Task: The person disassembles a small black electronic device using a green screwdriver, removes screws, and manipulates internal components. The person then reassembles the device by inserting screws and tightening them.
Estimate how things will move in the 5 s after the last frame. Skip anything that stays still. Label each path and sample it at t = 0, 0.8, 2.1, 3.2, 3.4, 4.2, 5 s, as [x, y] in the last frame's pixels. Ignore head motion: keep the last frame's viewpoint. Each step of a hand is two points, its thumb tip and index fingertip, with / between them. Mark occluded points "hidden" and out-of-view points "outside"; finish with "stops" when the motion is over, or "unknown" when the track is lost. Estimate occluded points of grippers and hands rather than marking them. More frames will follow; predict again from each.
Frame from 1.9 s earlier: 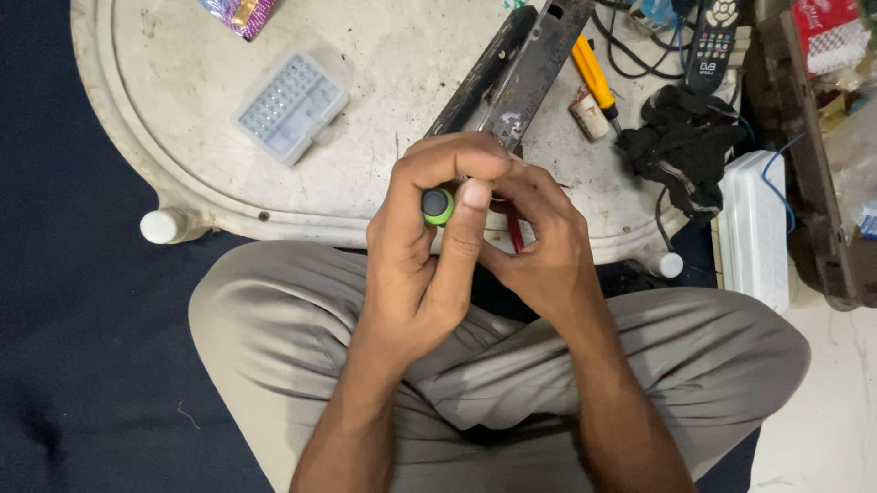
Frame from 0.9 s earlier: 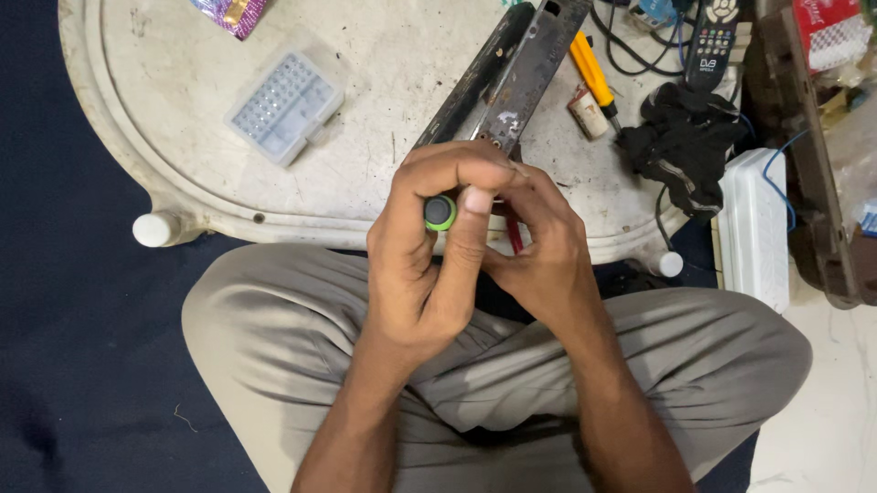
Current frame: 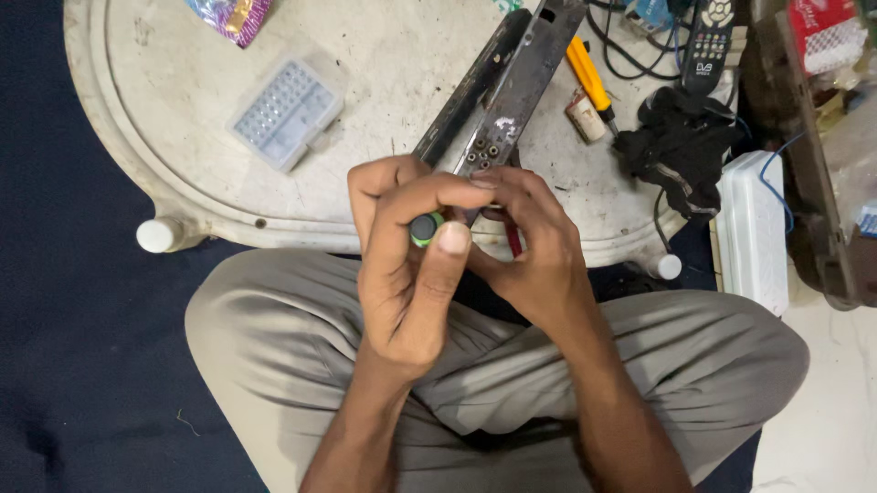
green screwdriver: [426, 229] hidden [437, 253] hidden hidden hidden [430, 261]
black metal set-top box: [517, 99] [515, 101] [509, 116] [504, 106] stops
left hand: [461, 233]/[471, 208] [490, 252]/[473, 226] [473, 241]/[424, 209] [469, 289]/[471, 251] [474, 284]/[465, 249] [485, 284]/[457, 248] [475, 266]/[452, 235]

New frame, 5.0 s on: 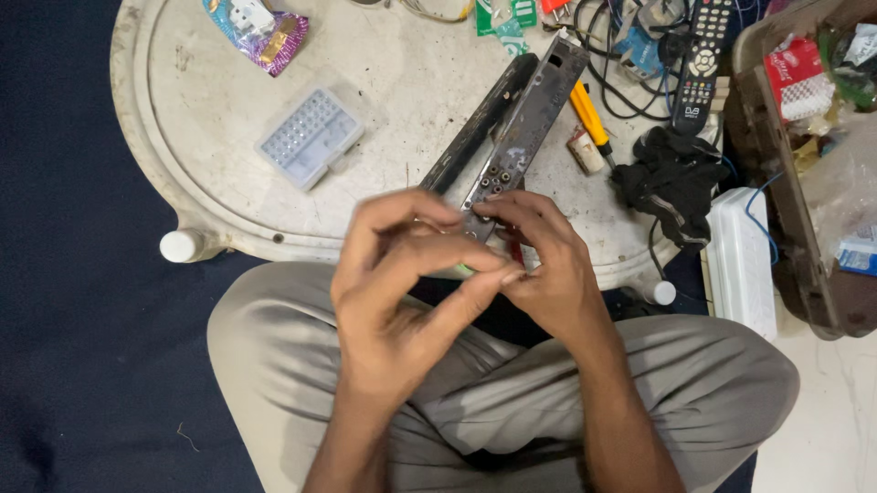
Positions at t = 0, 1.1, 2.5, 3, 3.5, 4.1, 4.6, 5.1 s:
green screwdriver: [465, 268] [483, 251] hidden [415, 239] [442, 195] [417, 209] [416, 222] [436, 243]
black metal set-top box: [523, 140] [522, 142] [524, 140] [520, 139] [517, 137] [503, 143] [504, 186] [515, 185]
left hand: [505, 273]/[486, 245] [533, 283]/[502, 256] [530, 288]/[507, 271] [406, 232]/[376, 195] [508, 214]/[456, 176] [478, 200]/[452, 200] [453, 193]/[438, 228] [471, 217]/[468, 257]
right hand: [483, 262]/[484, 202] [490, 254]/[488, 204] [482, 265]/[489, 208] [473, 264]/[482, 200] [481, 271]/[498, 200] [558, 202]/[556, 182] [574, 208]/[557, 187] [613, 200]/[572, 192]

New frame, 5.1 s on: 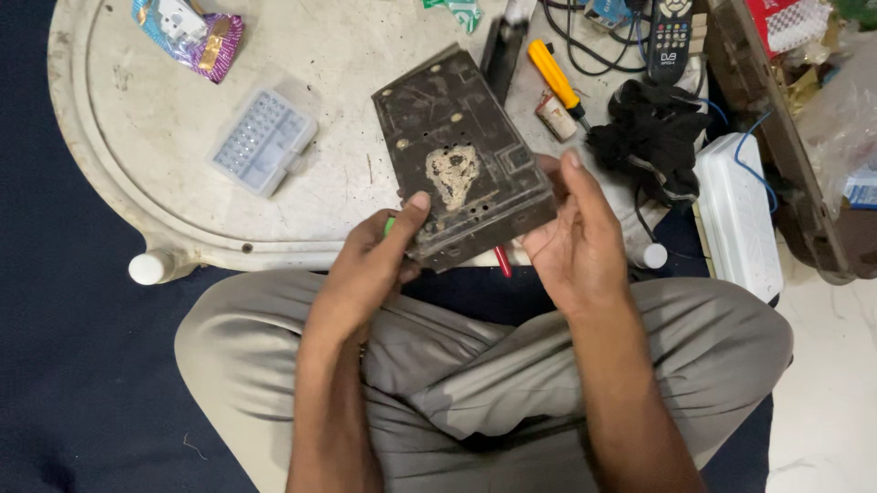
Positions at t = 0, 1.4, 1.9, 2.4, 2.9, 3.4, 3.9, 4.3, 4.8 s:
green screwdriver: [389, 227] [350, 230] [457, 198] [441, 188] [425, 178] [409, 168] [446, 160] [456, 174] [474, 169]
black metal set-top box: [463, 157] [632, 86] [587, 102] [581, 89] [574, 90] [576, 95] [581, 98] [572, 95] [558, 99]
red-handled pliers: [502, 257] [502, 257] [502, 257] [502, 257] [483, 175] [455, 151] [486, 136] [477, 149] [476, 144]
left hand: [419, 197]/[428, 238] [321, 170]/[330, 163] [471, 182]/[478, 188] [404, 150]/[391, 103] [493, 197]/[461, 182] [457, 164]/[435, 169] [480, 150]/[472, 150] [473, 178]/[457, 161] [484, 170]/[470, 166]
right hand: [566, 163]/[527, 158] [714, 168]/[725, 142] [694, 170]/[702, 136] [674, 176]/[686, 130] [659, 170]/[663, 138] [663, 171]/[665, 143] [660, 162]/[664, 137] [655, 156]/[658, 125] [640, 165]/[644, 126]

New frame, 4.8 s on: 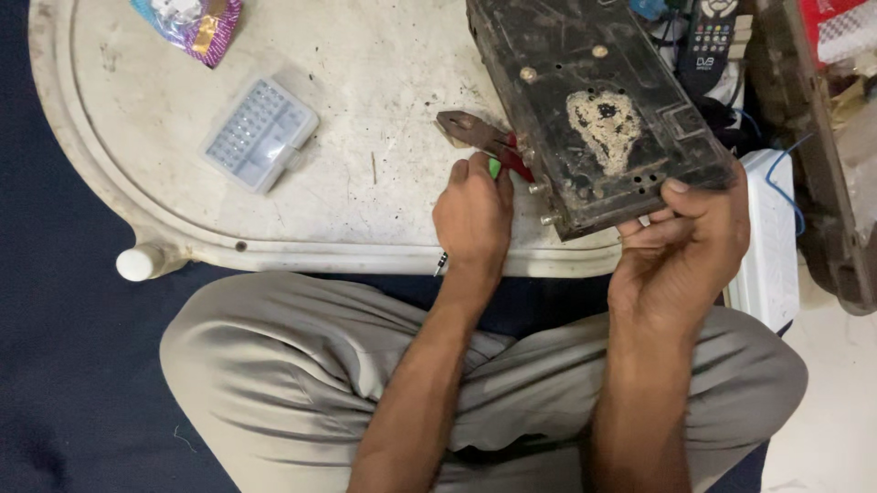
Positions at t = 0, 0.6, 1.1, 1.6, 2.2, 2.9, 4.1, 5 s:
green screwdriver: [492, 170] [391, 167] [339, 160] [406, 171] [322, 151] [330, 172] [387, 183] [318, 196]
black metal set-top box: [596, 107] [535, 114] [480, 154] [474, 159] [443, 168] [444, 179] [433, 165] [431, 178]
black plastic front panel: hidden hidden outside outside [332, 26] [363, 105] [426, 152] [426, 173]
red-handled pliers: [496, 144] hidden hidden hidden [515, 138] stops
left hand: [503, 172]/[487, 166] [407, 150]/[386, 140] [348, 156]/[291, 133] [415, 157]/[390, 134] [339, 101]/[301, 83] [365, 132]/[333, 116] [420, 160]/[423, 130] [335, 170]/[309, 130]
right hand: [685, 190]/[693, 143] [618, 211]/[644, 149] [546, 228]/[581, 166] [537, 236]/[561, 177] [518, 259]/[508, 223] [536, 235]/[533, 211] [470, 223]/[505, 150] [488, 219]/[512, 160]

